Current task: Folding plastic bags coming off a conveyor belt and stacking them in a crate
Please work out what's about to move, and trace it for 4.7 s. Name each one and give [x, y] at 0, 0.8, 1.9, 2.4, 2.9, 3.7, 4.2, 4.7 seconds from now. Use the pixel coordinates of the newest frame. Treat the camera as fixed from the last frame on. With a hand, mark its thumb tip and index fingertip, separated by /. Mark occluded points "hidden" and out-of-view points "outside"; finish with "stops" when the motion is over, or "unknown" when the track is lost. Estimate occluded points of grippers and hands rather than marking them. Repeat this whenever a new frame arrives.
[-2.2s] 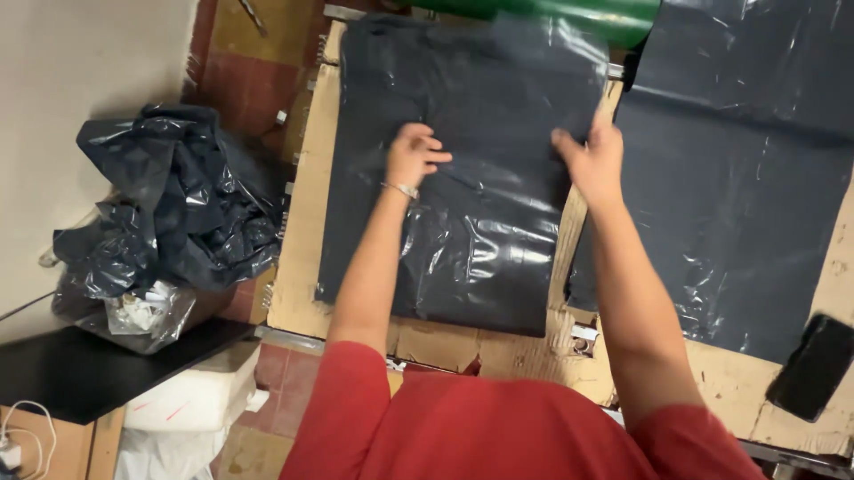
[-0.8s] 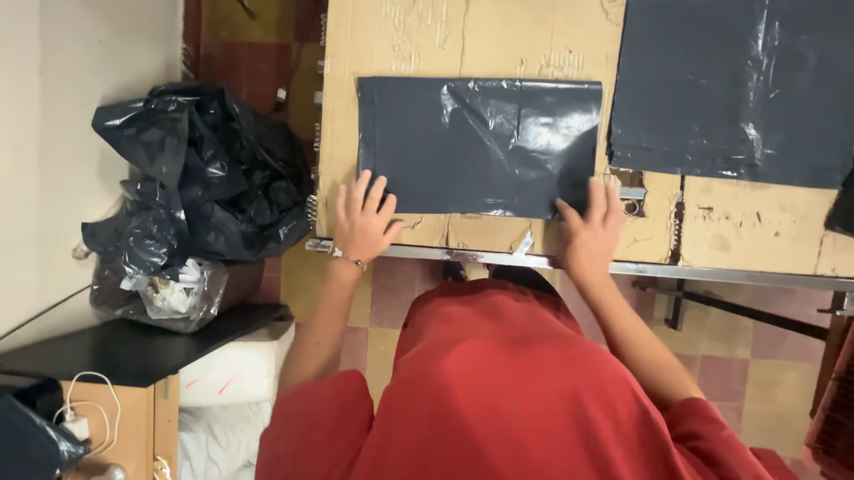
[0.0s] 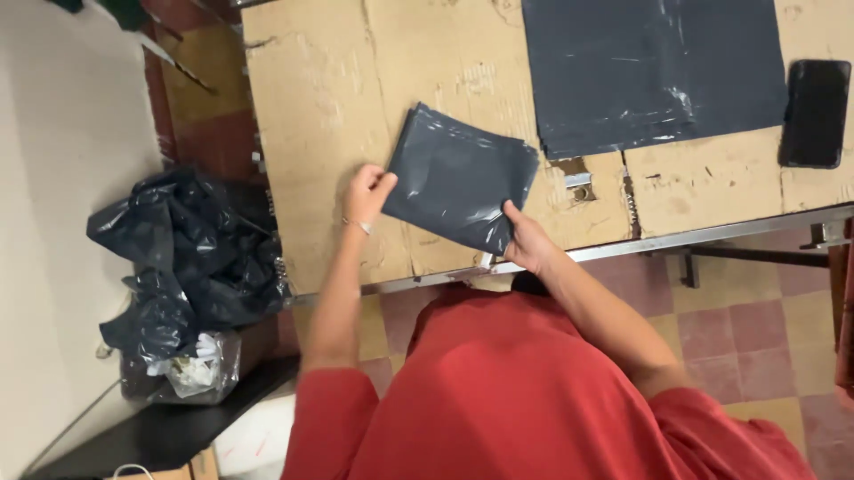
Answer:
black plastic bag: [462, 177] [407, 169] stops
black plastic bag: [654, 69] [602, 51] [636, 27] [616, 35] [613, 46] [630, 115] [644, 92] [566, 77]
left hand: [397, 177]/[384, 174] [657, 122]/[655, 82] [571, 141]/[582, 114] [582, 115]/[581, 110] [574, 148]/[571, 123] [671, 273]/[664, 275] outside [493, 45]/[475, 38]
right hand: [504, 199]/[485, 210] [725, 31]/[782, 12] outside [734, 103]/[747, 78] [677, 139]/[690, 107] [732, 170]/[722, 158] outside outside

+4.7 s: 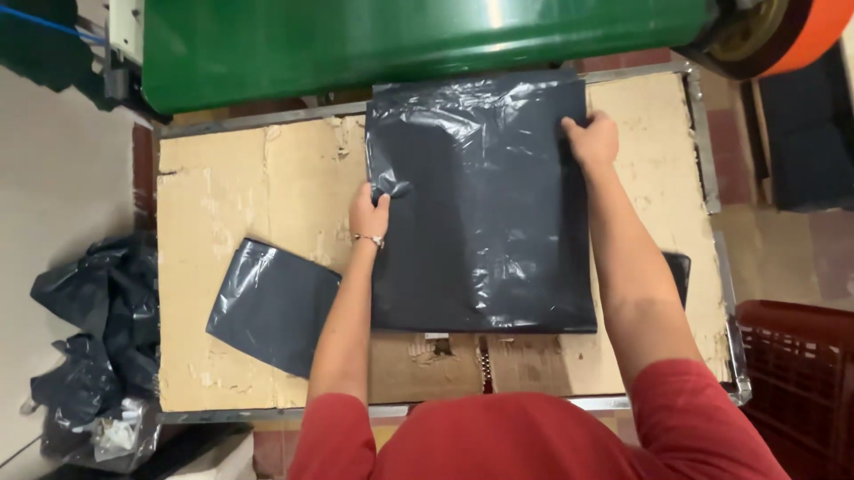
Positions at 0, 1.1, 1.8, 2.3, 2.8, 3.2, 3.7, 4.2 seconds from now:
black plastic bag: [270, 305] [270, 305] [270, 305] [270, 305] [270, 305] [283, 354] [316, 304] [436, 445]
black plastic bag: [480, 207] [470, 262] [479, 268] [548, 286] [564, 315] [295, 308] [298, 309] outside
left hand: [387, 194]/[374, 184] [358, 205]/[395, 205] [433, 330]/[427, 332] [484, 243]/[485, 259] [531, 304]/[516, 291] [220, 314]/[204, 303] [262, 289]/[248, 281] outside
right hand: [563, 121]/[585, 121] [557, 285]/[563, 279] [474, 356]/[461, 310] [574, 348]/[567, 342] [578, 348]/[591, 370] [345, 345]/[349, 324] [322, 345]/[348, 317] outside/[491, 461]

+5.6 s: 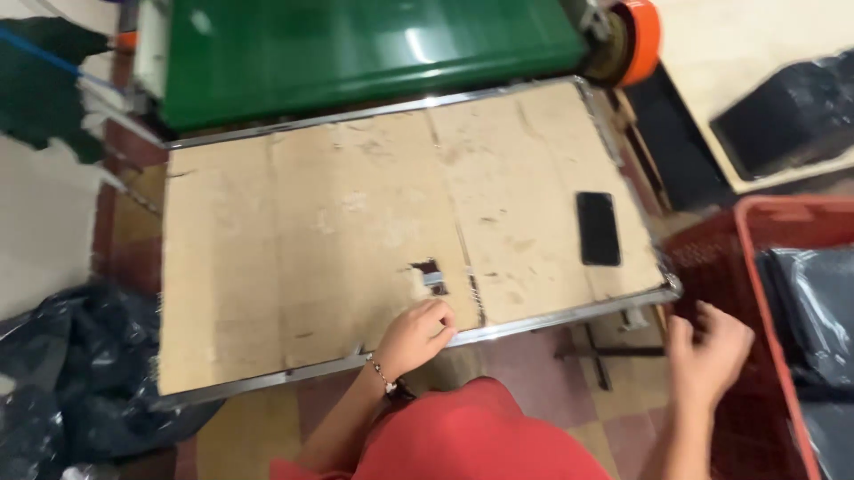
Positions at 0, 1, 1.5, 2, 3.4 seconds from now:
black plastic bag: hidden hidden hidden [267, 28] [259, 226]
left hand: [448, 329]/[443, 327] [305, 242]/[306, 247] [287, 138]/[292, 145] [263, 109]/[287, 111] [161, 344]/[154, 358]
right hand: [661, 319]/[690, 302] [445, 209]/[456, 200] [442, 121]/[445, 123] [447, 74]/[440, 91] [378, 256]/[371, 245]

